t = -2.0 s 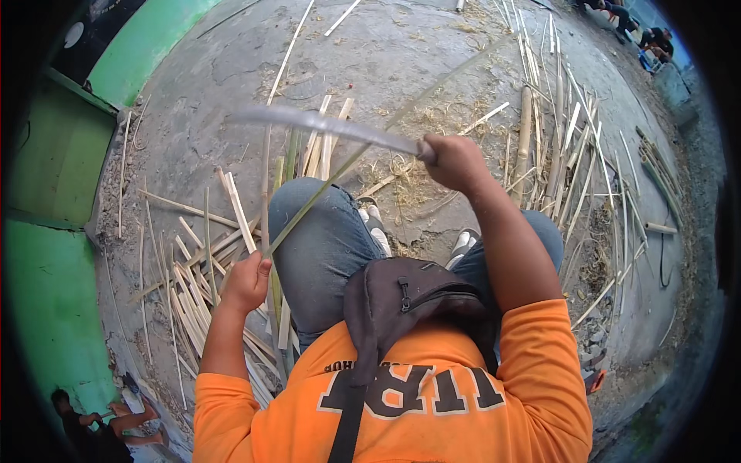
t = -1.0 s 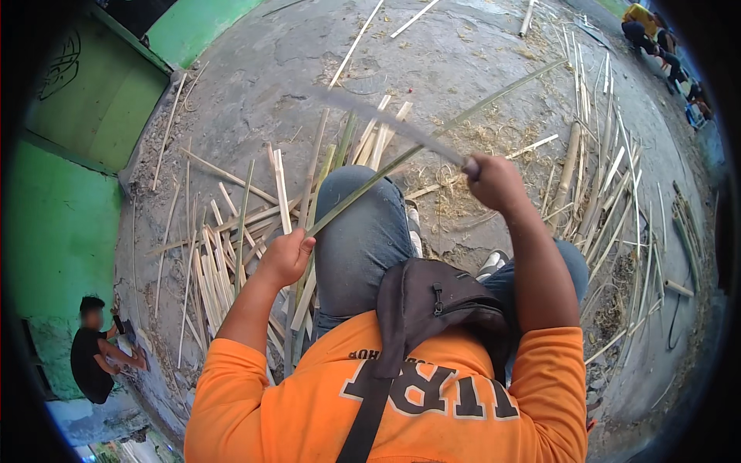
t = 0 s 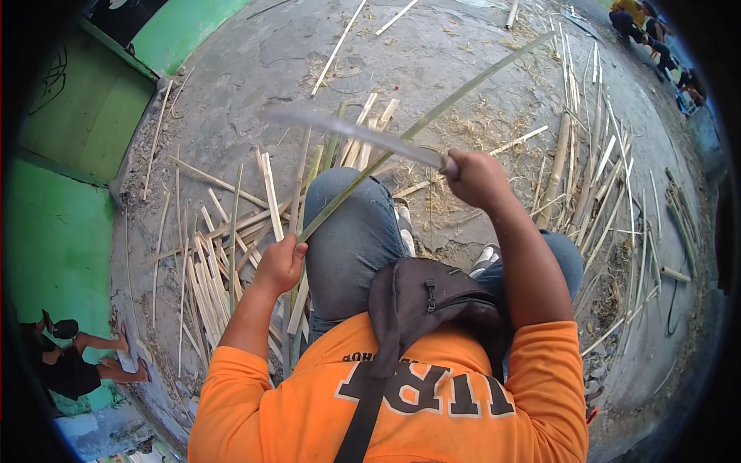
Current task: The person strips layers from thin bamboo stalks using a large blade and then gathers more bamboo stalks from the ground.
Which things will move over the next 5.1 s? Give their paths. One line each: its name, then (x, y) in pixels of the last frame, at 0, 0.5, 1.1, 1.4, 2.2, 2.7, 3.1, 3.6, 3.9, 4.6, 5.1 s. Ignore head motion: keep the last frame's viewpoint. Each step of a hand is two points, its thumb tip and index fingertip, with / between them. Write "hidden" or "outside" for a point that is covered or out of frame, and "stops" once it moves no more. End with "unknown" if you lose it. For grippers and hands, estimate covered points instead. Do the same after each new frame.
long steel machete: (365, 134) (432, 73) (358, 129) (361, 150) (357, 157) (367, 144) (359, 148) (351, 147) (359, 145) (372, 140) (381, 127)
long thin bamboo strip: (415, 128) (410, 117) (399, 110) (411, 142) (413, 155) (422, 149) (417, 148) (416, 141) (416, 145) (424, 137) (432, 130)
left hand: (307, 241)/(297, 244) (311, 245)/(301, 241) (296, 249)/(291, 259) (305, 256)/(299, 264) (303, 254)/(293, 260) (304, 253)/(294, 257) (305, 253)/(296, 256) (307, 255)/(298, 259) (309, 249)/(300, 252) (300, 245)/(293, 249) (301, 244)/(294, 248)
right hand: (449, 165)/(452, 162) (476, 149)/(481, 145) (444, 174)/(452, 170) (442, 183)/(448, 179) (445, 186)/(443, 181) (452, 189)/(447, 184) (440, 189)/(441, 186) (435, 195)/(432, 189) (445, 187)/(443, 181) (450, 180)/(449, 177) (456, 169)/(458, 170)

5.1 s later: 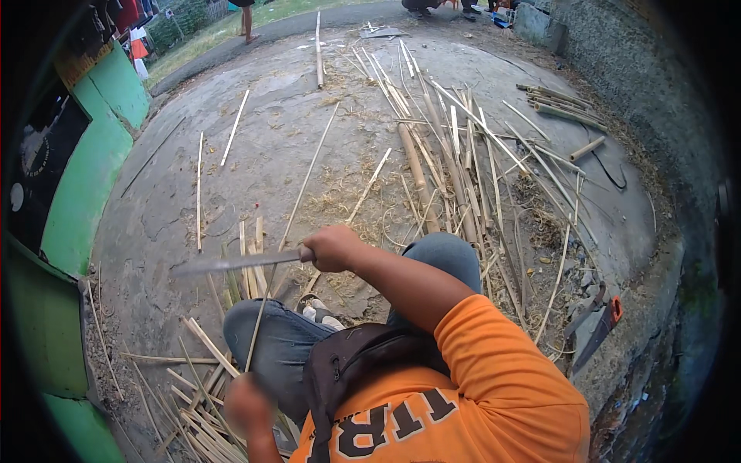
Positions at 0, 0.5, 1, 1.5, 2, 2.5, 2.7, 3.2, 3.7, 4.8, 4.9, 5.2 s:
long steel machete: (243, 262) (239, 269) (246, 231) (236, 253) (249, 237) (242, 258) (233, 288) (239, 287) (237, 299) (246, 264) (256, 245) (238, 283)
right hand: (315, 255)/(318, 253) (312, 255)/(313, 254) (310, 258)/(316, 248) (301, 269)/(311, 251) (307, 264)/(317, 250) (319, 264)/(315, 258) (314, 277)/(309, 272) (318, 276)/(313, 271) (309, 285)/(307, 283) (320, 267)/(316, 263) (324, 258)/(319, 254) (318, 271)/(312, 267)

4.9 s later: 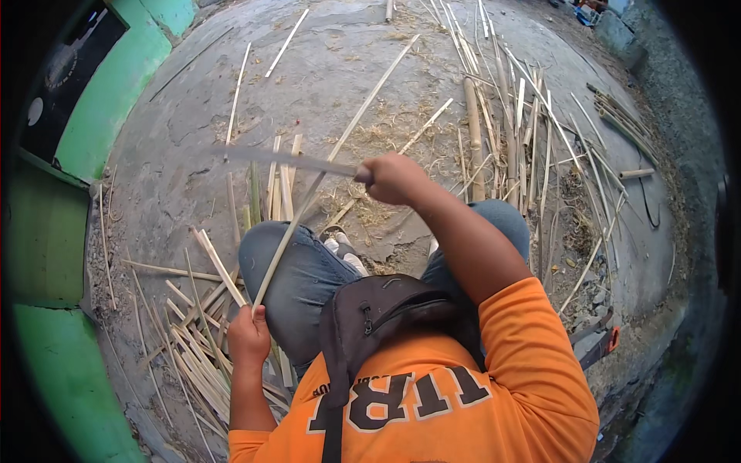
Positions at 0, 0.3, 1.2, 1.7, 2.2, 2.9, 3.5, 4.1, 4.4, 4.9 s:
long steel machete: (295, 161) (265, 200) (285, 155) (354, 66) (510, 34) (291, 155) (296, 171) (283, 173) (283, 189) (284, 187)
long thin bamboo strip: (328, 163) (322, 165) (322, 158) (316, 142) (313, 125) (314, 132) (310, 135) (300, 128) stops
right hand: (369, 190)/(364, 186) (360, 204)/(354, 197) (368, 188)/(367, 184) (394, 141)/(396, 135) (470, 53)/(476, 64) (388, 168)/(385, 160) (371, 194)/(378, 181) (361, 194)/(371, 177) (369, 192)/(374, 181) (365, 197)/(373, 180)

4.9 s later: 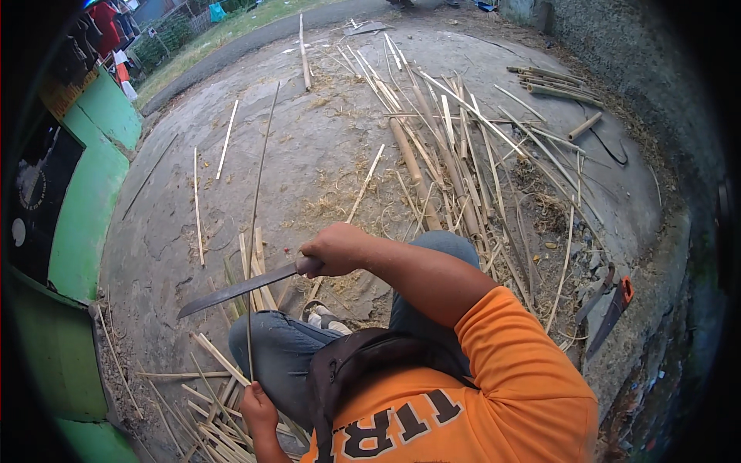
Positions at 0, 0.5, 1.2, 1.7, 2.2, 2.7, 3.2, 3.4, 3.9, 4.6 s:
long steel machete: (247, 285) (245, 282) (227, 219) (248, 302) (248, 303) (249, 287) (246, 287) (239, 280) (246, 294) (244, 295)
long thin bamboo strip: (252, 231) (254, 234) (248, 229) (259, 237) (261, 245) (272, 248) (270, 246) (264, 238) (266, 248) (266, 244)
right hand: (315, 273)/(319, 256) (315, 272)/(322, 253) (312, 239)/(318, 229) (324, 276)/(320, 270) (321, 278)/(322, 273) (325, 270)/(321, 268) (321, 273)/(318, 269) (318, 268)/(316, 263) (323, 274)/(319, 268) (322, 278)/(318, 272)

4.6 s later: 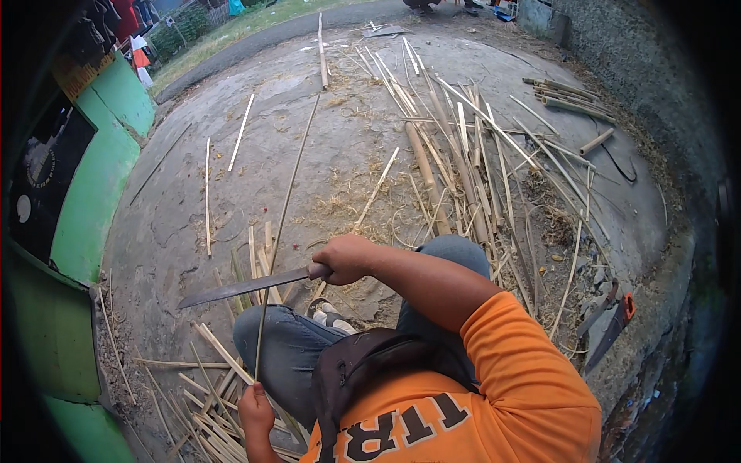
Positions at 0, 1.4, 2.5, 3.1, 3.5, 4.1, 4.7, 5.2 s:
long steel machete: (252, 286) (251, 285) (250, 274) (246, 277) (259, 239) (254, 263) (263, 254) (255, 245)
long thin bamboo strip: (278, 237) (275, 234) (277, 236) (275, 236) (286, 248) (279, 265) (290, 270) (288, 257)
right hand: (332, 275)/(329, 268) (318, 287)/(328, 274) (311, 278)/(324, 263) (308, 284)/(322, 270) (317, 260)/(332, 249) (313, 271)/(324, 258) (316, 263)/(328, 253) (318, 258)/(331, 246)

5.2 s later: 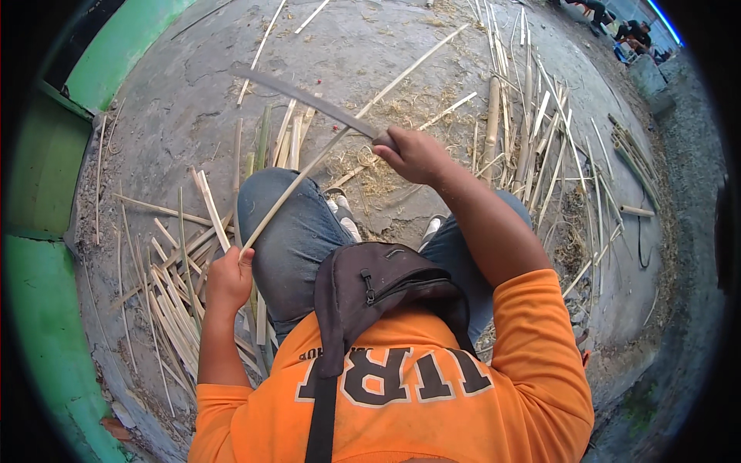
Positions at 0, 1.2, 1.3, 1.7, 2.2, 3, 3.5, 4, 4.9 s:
long steel machete: (315, 102) (350, 71) (404, 54) (316, 104) (299, 131) (294, 138) (285, 141) (289, 138) (299, 129)
long thin bamboo strip: (345, 130) (351, 116) (357, 125) (345, 113) (337, 110) (345, 123) (345, 117) (336, 114) (347, 136)
right hand: (379, 144)/(394, 141) (400, 120)/(413, 121) (421, 104)/(430, 109) (389, 135)/(404, 131) (371, 158)/(389, 151) (364, 166)/(380, 157) (362, 169)/(378, 160) (359, 170)/(377, 159) (366, 162)/(383, 156)

